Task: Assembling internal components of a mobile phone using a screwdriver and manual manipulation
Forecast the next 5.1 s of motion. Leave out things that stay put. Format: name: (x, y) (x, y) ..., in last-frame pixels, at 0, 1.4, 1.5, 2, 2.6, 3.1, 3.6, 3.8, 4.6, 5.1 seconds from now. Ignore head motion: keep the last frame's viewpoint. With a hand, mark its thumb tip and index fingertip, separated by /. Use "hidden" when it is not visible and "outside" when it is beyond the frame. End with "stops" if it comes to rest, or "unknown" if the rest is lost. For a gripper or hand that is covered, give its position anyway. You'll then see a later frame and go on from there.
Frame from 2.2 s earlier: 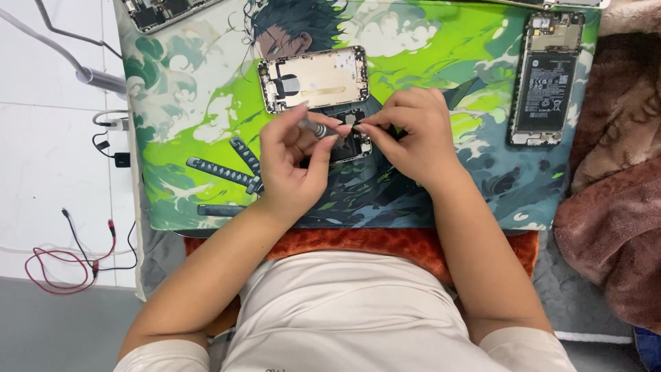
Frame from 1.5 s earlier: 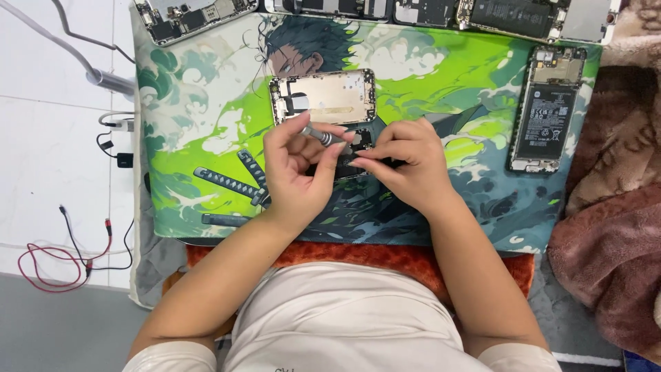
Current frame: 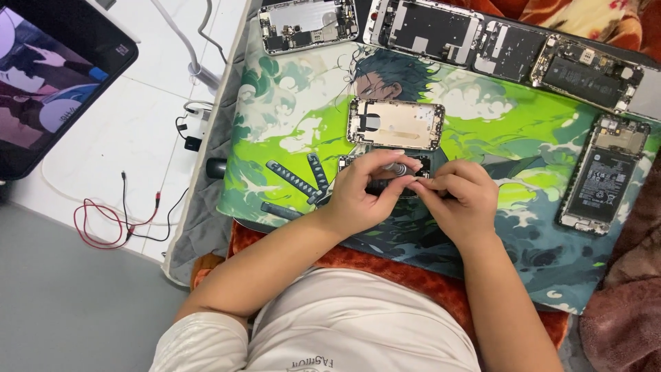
silver precision screwdriver: (399, 169) (478, 266) (474, 275) (489, 300) (497, 295) (499, 278) (492, 305) (490, 297) (491, 294) (413, 247)
left hand: (410, 175)/(400, 150) (488, 273)/(508, 301) (489, 297)/(504, 301) (496, 321)/(520, 339) (504, 318)/(530, 334) (513, 305)/(535, 315) (498, 327)/(523, 345) (498, 324)/(514, 330) (498, 324)/(514, 326) (426, 250)/(439, 264)
right hand: (419, 176)/(424, 179) (416, 168)/(422, 174) (416, 169)/(423, 174) (416, 171)/(426, 174) (413, 171)/(423, 174) (414, 172)/(424, 178) (414, 171)/(424, 176) (414, 170)/(424, 176) (414, 171)/(425, 176) (433, 166)/(433, 166)

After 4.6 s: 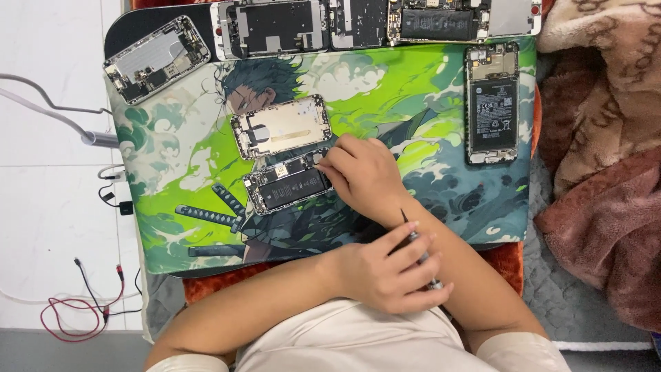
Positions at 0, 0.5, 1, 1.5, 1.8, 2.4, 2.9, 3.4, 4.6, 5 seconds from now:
silver precision screwdriver: (421, 254) (327, 240) (314, 168) (310, 164) (306, 163) (297, 159) (289, 157) (295, 155) (312, 171) (314, 171)
left hand: (436, 280)/(447, 277) (343, 237)/(352, 248) (328, 167)/(315, 154) (325, 164)/(311, 148) (333, 177)/(342, 163) (333, 178)/(335, 157) (307, 161)/(274, 140) (313, 159)/(277, 139) (325, 174)/(312, 156) (325, 175)/(314, 157)
right hand: (321, 163)/(331, 164) (336, 152)/(336, 152) (339, 150)/(341, 151) (338, 152)/(341, 154) (342, 150)/(349, 154) (340, 147)/(339, 150) (338, 157)/(337, 156) (338, 155)/(335, 153) (338, 153)/(342, 155) (338, 155)/(342, 156)

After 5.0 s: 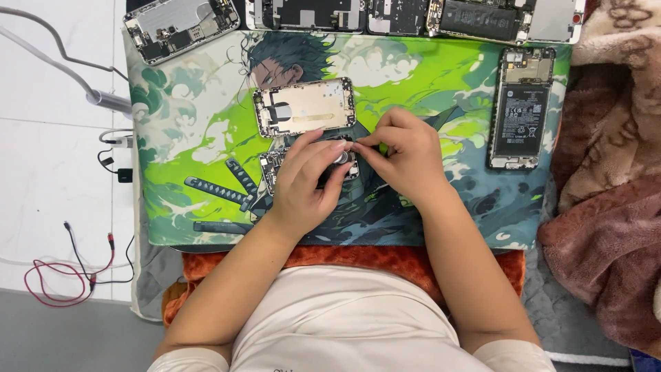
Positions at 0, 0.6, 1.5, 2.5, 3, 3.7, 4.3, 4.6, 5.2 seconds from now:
silver precision screwdriver: (340, 156) (340, 156) (340, 156) (322, 150) (323, 150) (332, 152) (340, 147) hidden hidden
opened phone with black battery and logic board: (310, 165) (309, 165) (312, 165) (311, 168) (305, 167) (309, 167) (309, 167) (311, 167) (323, 173)
left hand: (349, 161)/(344, 141) (353, 178)/(375, 169) (347, 163)/(348, 140) (337, 155)/(315, 133) (338, 151)/(317, 128) (343, 156)/(331, 135) (348, 151)/(343, 127) (355, 160)/(361, 136) (365, 172)/(380, 159)
right hand: (361, 142)/(365, 144) (364, 140)/(369, 145) (363, 139)/(363, 139) (367, 135)/(363, 140) (353, 148)/(353, 148) (393, 112)/(390, 150) (367, 135)/(371, 138) (366, 138)/(366, 137) (363, 141)/(363, 141)

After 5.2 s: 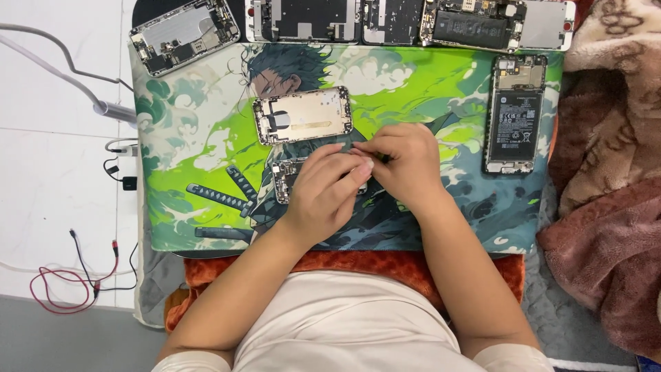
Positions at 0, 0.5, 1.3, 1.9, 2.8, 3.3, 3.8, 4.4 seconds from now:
silver precision screwdriver: hidden hidden (339, 162) (317, 147) (315, 153) (314, 150) (315, 146) (323, 155)
opened phone with black battery and logic board: (320, 178) (305, 176) stops
left hand: (362, 176)/(376, 163) (338, 173)/(358, 156) (344, 167)/(347, 145) (325, 154)/(300, 127) (327, 158)/(296, 136) (326, 153)/(299, 130) (329, 150)/(305, 126) (336, 157)/(321, 136)
right hand: (359, 146)/(360, 146) (358, 148)/(353, 150) (354, 146)/(351, 147) (347, 153)/(347, 150) (349, 154)/(348, 152) (350, 151)/(350, 150) (357, 151)/(354, 150) (352, 153)/(352, 155)

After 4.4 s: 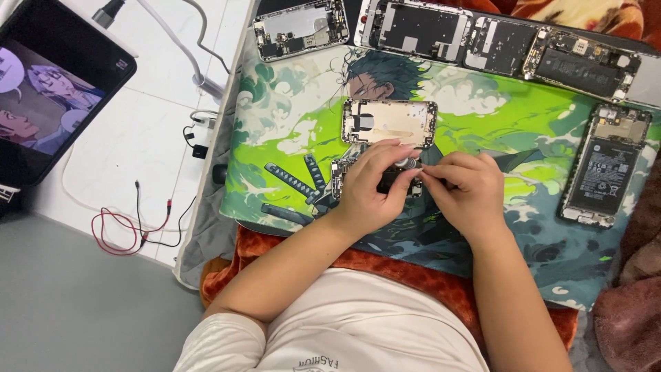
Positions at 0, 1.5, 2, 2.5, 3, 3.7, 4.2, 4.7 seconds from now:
silver precision screwdriver: (407, 162) hidden hidden (407, 172) (395, 167) (404, 173) (440, 201) (378, 161)
left hand: (418, 167)/(412, 144) (403, 193)/(437, 192) (418, 191)/(438, 178) (409, 177)/(409, 155) (404, 174)/(384, 144) (411, 177)/(402, 159) (436, 203)/(465, 216) (389, 166)/(372, 139)
right hand: (425, 168)/(426, 169) (425, 167)/(428, 170) (429, 167)/(429, 168) (429, 167)/(431, 167) (421, 173)/(423, 172) (420, 173)/(422, 176) (414, 186)/(419, 182) (438, 158)/(433, 161)

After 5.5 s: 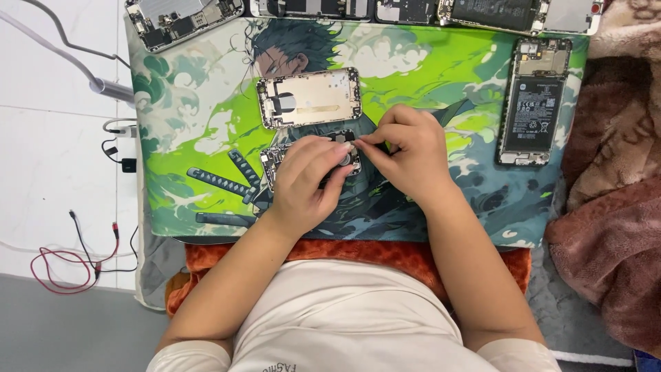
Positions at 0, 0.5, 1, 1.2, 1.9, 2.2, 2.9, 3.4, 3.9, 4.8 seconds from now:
silver precision screwdriver: (344, 159) (347, 163) (352, 169) (352, 173) (310, 141) (318, 147) (332, 157) (317, 161) (343, 172) (353, 183)
left hand: (349, 162)/(348, 143) (351, 166)/(353, 152) (341, 182)/(366, 176) (344, 189)/(371, 182) (323, 151)/(289, 124) (332, 153)/(299, 130) (342, 159)/(325, 146) (326, 163)/(304, 147) (350, 175)/(345, 161) (345, 196)/(371, 192)
right hand: (364, 137)/(368, 141) (364, 138)/(368, 140) (362, 136)/(368, 140) (362, 135)/(368, 141) (354, 146)/(358, 147) (353, 145)/(355, 147) (351, 151)/(352, 154) (360, 136)/(356, 138) (359, 142)/(362, 144) (360, 141)/(365, 145)

